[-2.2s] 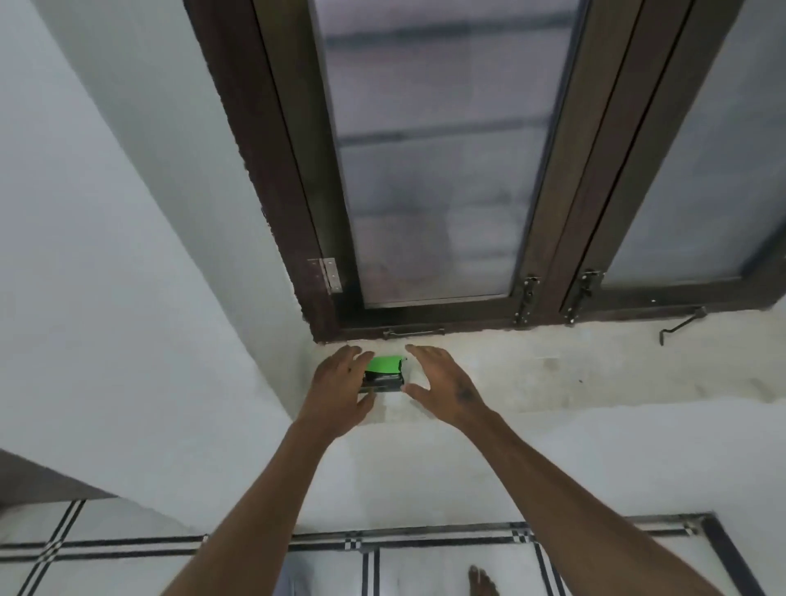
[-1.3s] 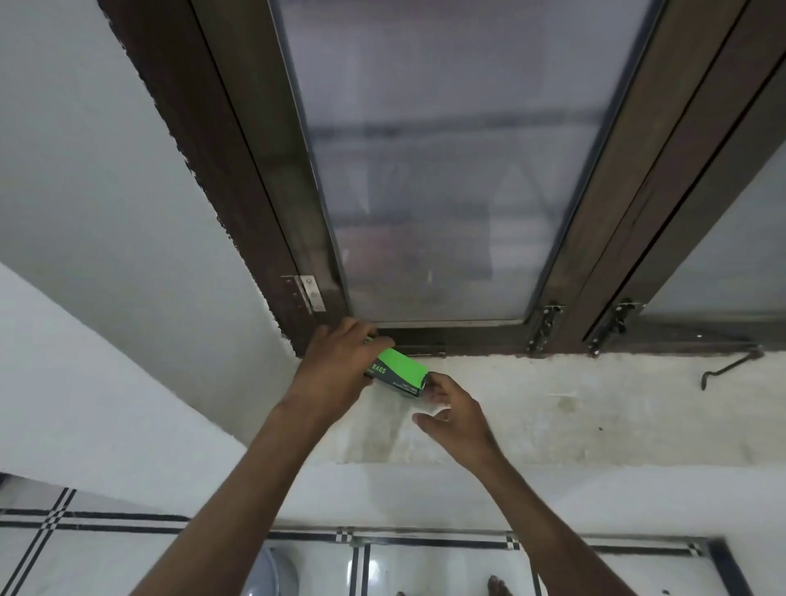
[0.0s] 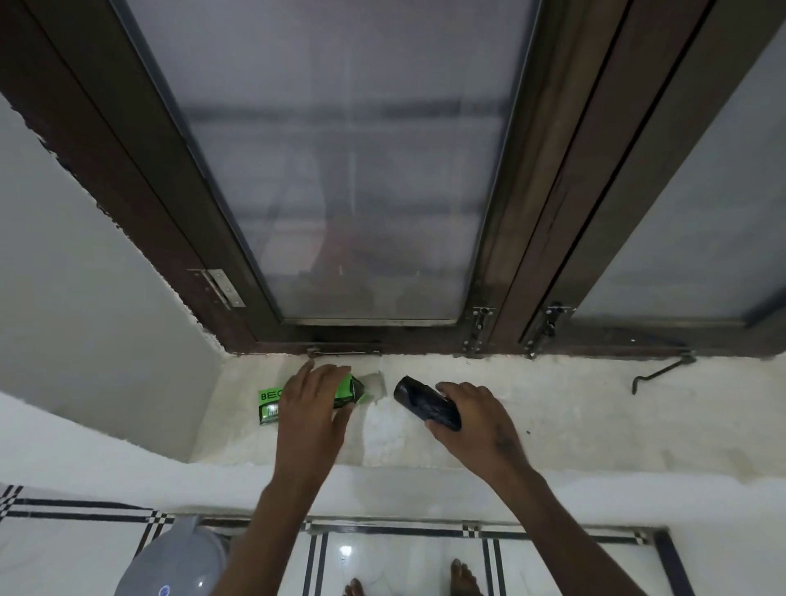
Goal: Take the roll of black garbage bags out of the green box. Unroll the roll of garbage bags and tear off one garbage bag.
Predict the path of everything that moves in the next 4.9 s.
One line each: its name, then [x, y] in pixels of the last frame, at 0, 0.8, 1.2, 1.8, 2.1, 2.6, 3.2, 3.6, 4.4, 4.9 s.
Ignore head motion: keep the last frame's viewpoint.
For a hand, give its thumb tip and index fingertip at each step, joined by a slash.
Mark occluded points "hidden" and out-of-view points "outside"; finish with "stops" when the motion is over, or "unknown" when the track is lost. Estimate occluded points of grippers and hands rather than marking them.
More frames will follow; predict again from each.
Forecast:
green garbage bag box: [307, 398] [295, 386] stops
roll of black garbage bags: [427, 403] [444, 406] [445, 406] [472, 411] [483, 409] [485, 407] [483, 405] [484, 407] [476, 395] [472, 393]
single black garbage bag: hidden hidden [512, 396] [602, 409] [636, 408] [658, 411] [665, 411] [681, 412] stops
left hand: [350, 411]/[347, 376] [438, 380]/[447, 398] [475, 389]/[470, 394] [505, 396]/[496, 400] [515, 396]/[504, 396] [505, 392]/[504, 393] [506, 395]/[501, 395] [509, 397]/[505, 393] [495, 380]/[493, 379] [488, 373]/[483, 369]
right hand: [429, 418]/[436, 386] [458, 401]/[458, 405] [545, 385]/[531, 385] [751, 389]/[742, 399] [715, 368]/[734, 343] [556, 391]/[572, 395] [593, 389]/[596, 368] [515, 397]/[525, 396] [523, 372]/[524, 379] [512, 392]/[515, 394]

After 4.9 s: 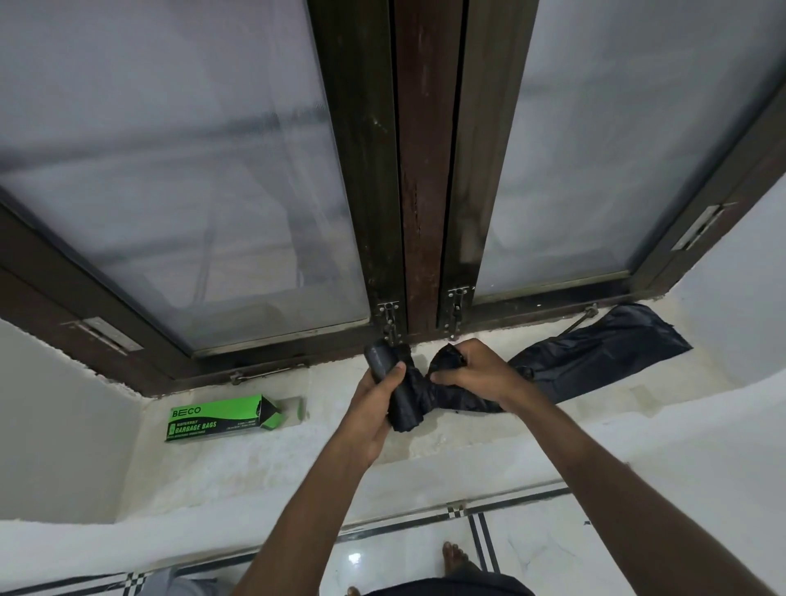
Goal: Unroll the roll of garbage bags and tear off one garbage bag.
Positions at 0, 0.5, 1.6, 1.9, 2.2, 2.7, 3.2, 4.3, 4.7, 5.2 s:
green garbage bag box: [219, 418] [219, 418] [219, 418] [219, 418] [219, 418] [218, 419] [219, 421] [231, 425] stops
roll of black garbage bags: [394, 387] [393, 388] [347, 384] [323, 386] [320, 402] [325, 406] [306, 404] hidden hidden hidden
single black garbage bag: [562, 366] [571, 366] [548, 382] stops
left hand: [404, 366]/[404, 361] [403, 369]/[404, 365] [351, 369]/[356, 362] [322, 384]/[319, 369] [305, 413]/[297, 395] [267, 412]/[266, 407] [275, 442]/[264, 385] [270, 438]/[266, 381] [271, 443]/[285, 410] [277, 439]/[275, 384]
right hand: [432, 378]/[436, 379] [451, 372]/[457, 377] [358, 417]/[390, 351] [339, 407]/[348, 365] [338, 408]/[331, 380] [347, 413]/[345, 406] [324, 410]/[316, 403] [296, 441]/[282, 394] [290, 417]/[292, 406] [292, 412]/[285, 405]

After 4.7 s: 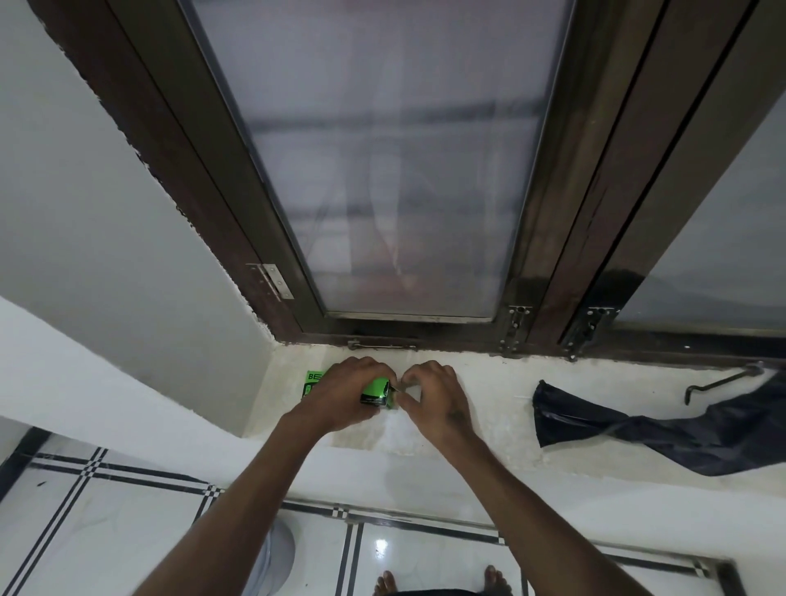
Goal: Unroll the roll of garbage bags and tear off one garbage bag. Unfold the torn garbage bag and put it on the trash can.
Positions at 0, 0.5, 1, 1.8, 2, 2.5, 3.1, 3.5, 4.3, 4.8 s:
single black garbage bag: [669, 435] [669, 435] [669, 435] [669, 435] [669, 435] [669, 435] [686, 444] [629, 473] outside outside
left hand: [378, 410]/[395, 384] [385, 407]/[392, 358] [382, 411]/[387, 350] [383, 410]/[387, 350] [376, 406]/[383, 348] [576, 391]/[588, 395] [739, 450]/[756, 458] [734, 549]/[725, 544] outside outside
right hand: [398, 391]/[401, 382] [403, 387]/[397, 379] [398, 388]/[400, 387] [400, 391]/[401, 368] [409, 384]/[401, 363] [775, 377]/[767, 362] outside [725, 593]/[758, 578] outside outside

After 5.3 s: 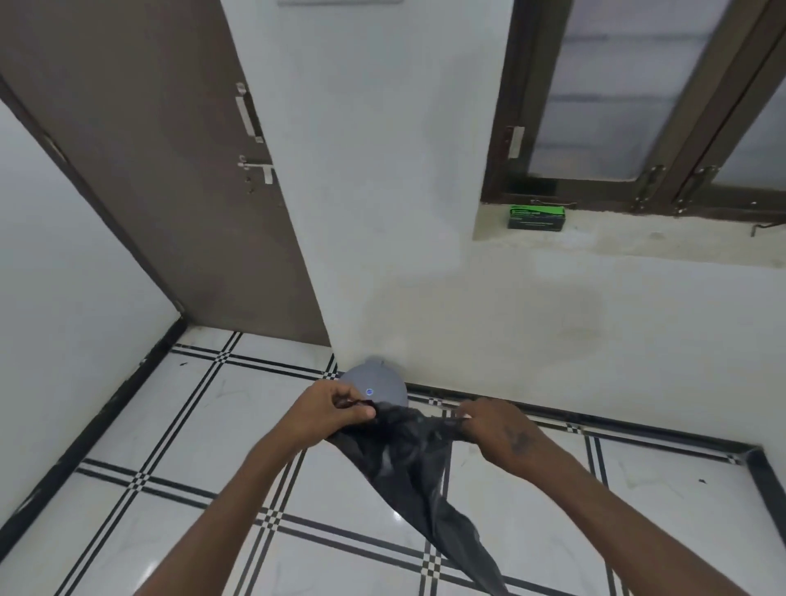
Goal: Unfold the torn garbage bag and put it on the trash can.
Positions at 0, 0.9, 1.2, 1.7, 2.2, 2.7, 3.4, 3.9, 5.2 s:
single black garbage bag: [415, 473] [387, 377] [379, 355] [367, 372] [364, 289] [341, 403] [317, 364] [324, 324] [320, 380]
left hand: [374, 411]/[371, 415] [297, 356]/[274, 377] [363, 343]/[348, 334] [304, 346]/[310, 343] [264, 302]/[277, 277] [247, 372]/[255, 374] [207, 350]/[220, 354] [213, 322]/[223, 309] [227, 345]/[235, 350]
right hand: [502, 444]/[469, 441] [430, 346]/[431, 318] [410, 337]/[400, 306] [429, 336]/[402, 318] [411, 264]/[412, 253] [391, 357]/[398, 367] [369, 341]/[369, 334] [373, 322]/[380, 310] [386, 362]/[373, 359]

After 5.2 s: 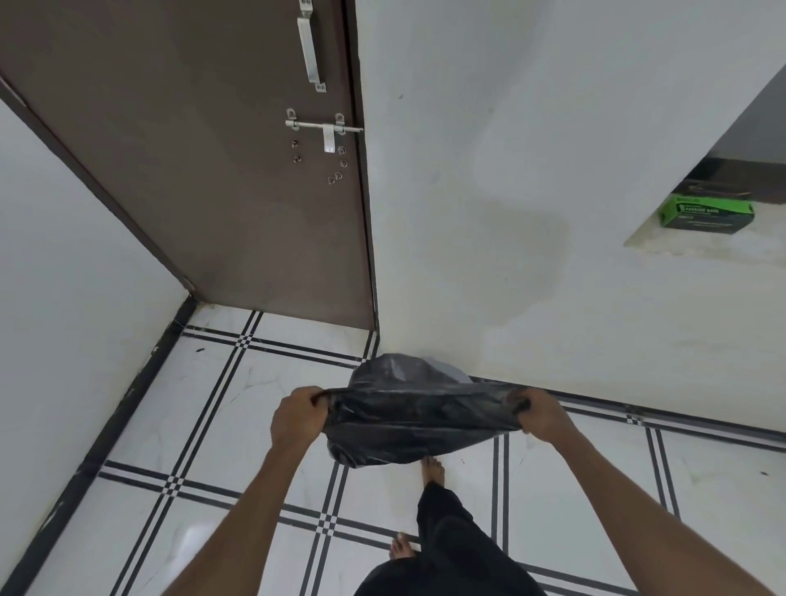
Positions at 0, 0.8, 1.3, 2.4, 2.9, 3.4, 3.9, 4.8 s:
single black garbage bag: [415, 415] [432, 417] [454, 397] [450, 422] [434, 392] [439, 410] [433, 390] [433, 387]
left hand: [319, 398]/[327, 401] [352, 398]/[357, 396] [391, 392]/[391, 393] [418, 399]/[420, 399] [387, 386]/[397, 385] [406, 414]/[410, 417] [396, 386]/[401, 375] [391, 381]/[397, 377]
right hand: [527, 415]/[506, 409] [521, 423]/[514, 411] [524, 414]/[519, 391] [490, 447]/[495, 424] [475, 400]/[470, 379] [477, 410]/[478, 408] [468, 384]/[461, 372] [465, 362]/[467, 375]

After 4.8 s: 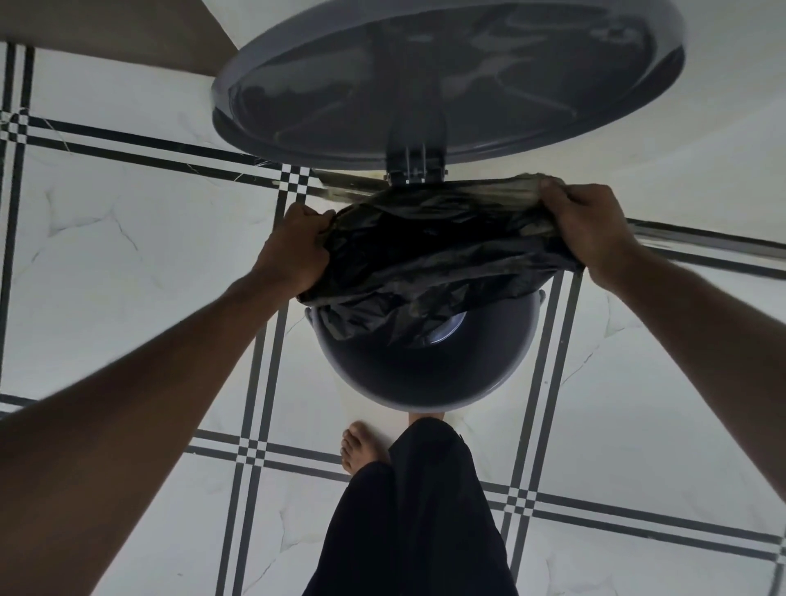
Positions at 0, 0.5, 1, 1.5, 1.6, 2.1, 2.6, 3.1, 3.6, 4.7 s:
single black garbage bag: [436, 252] [428, 264] [433, 276] [430, 294] [430, 293] [444, 295] [452, 294] [451, 295] [454, 299] [466, 294]
left hand: [318, 236]/[338, 222] [315, 251]/[335, 239] [301, 325]/[317, 310] [329, 345]/[320, 300] [327, 344]/[316, 301] [362, 348]/[332, 279] [357, 339]/[334, 273] [357, 354]/[338, 269] [378, 361]/[341, 270] [351, 265]/[357, 267]
right hand: [540, 177]/[538, 217] [532, 263]/[544, 267] [545, 331]/[567, 337] [523, 377]/[531, 370] [521, 383]/[530, 385] [507, 400]/[507, 390] [502, 405]/[502, 390] [501, 394]/[500, 382] [486, 421]/[493, 399] [442, 282]/[444, 249]

